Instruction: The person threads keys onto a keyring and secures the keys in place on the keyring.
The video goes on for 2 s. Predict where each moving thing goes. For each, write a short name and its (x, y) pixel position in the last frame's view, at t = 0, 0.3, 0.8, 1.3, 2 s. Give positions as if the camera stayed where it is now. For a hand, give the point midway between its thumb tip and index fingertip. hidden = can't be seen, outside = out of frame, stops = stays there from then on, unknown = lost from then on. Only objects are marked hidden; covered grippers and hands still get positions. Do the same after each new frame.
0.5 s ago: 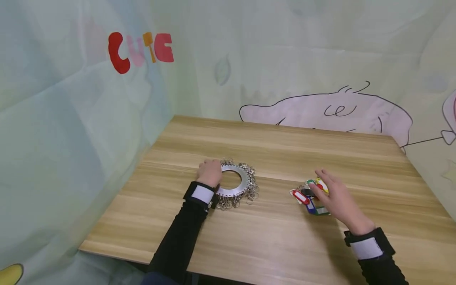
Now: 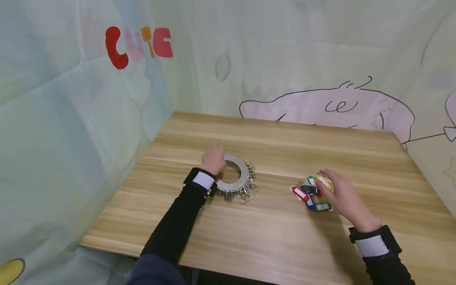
metal key organizer ring with clips: (231, 173) (233, 161) (239, 136) (241, 135) (253, 137)
left hand: (215, 156) (223, 145) (226, 121) (232, 120) (242, 122)
right hand: (308, 177) (306, 174) (304, 177) (302, 180) (266, 149)

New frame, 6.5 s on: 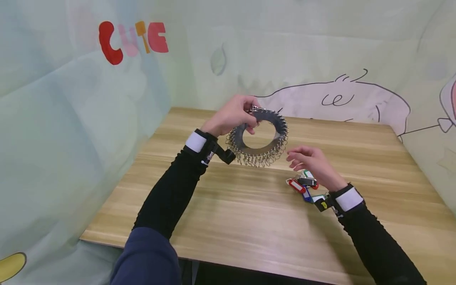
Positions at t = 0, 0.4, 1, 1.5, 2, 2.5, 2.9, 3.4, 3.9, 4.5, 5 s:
metal key organizer ring with clips: (259, 135) (262, 149) (261, 157) (246, 157) (242, 164) stops
key with red tag: hidden (315, 183) (315, 183) (315, 183) (315, 183) (316, 173) (310, 164) (296, 161) (280, 165) (277, 167) (277, 166)
left hand: (249, 121) (255, 136) (251, 143) (230, 145) (217, 152) (258, 160) (262, 163) (260, 160) stops
right hand: (279, 154) (294, 162) (304, 170) (305, 172) (305, 172) (305, 164) (303, 154) (285, 150) (264, 159) (260, 162) (260, 160)

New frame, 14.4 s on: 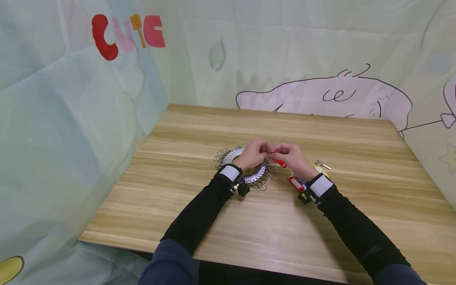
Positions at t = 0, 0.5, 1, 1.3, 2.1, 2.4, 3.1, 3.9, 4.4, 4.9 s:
key with red tag: (281, 164) (282, 164) (282, 163) (283, 164) (283, 164) (283, 164) (283, 164) (283, 154) (285, 152) (285, 150)
right hand: (262, 154) (262, 153) (263, 153) (263, 153) (262, 154) (262, 154) (263, 153) (270, 152) (273, 147) (274, 147)

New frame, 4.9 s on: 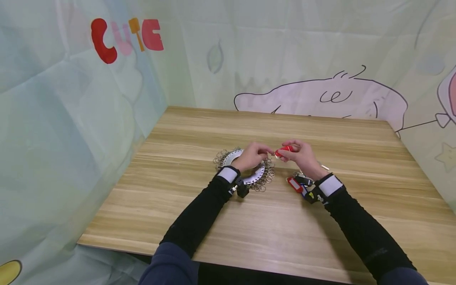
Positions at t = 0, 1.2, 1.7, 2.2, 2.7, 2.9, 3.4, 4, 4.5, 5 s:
key with green tag: hidden hidden (307, 174) (307, 174) (307, 174) (307, 174) (307, 173) (306, 169) (303, 166) (302, 165)
left hand: (261, 155) (261, 154) (262, 155) (260, 166) (263, 167) (265, 165) (263, 160) (259, 168) stops
right hand: (272, 148) (273, 148) (274, 146) (278, 150) (291, 156) (295, 163) (295, 166) (297, 163) (297, 159) (296, 158)

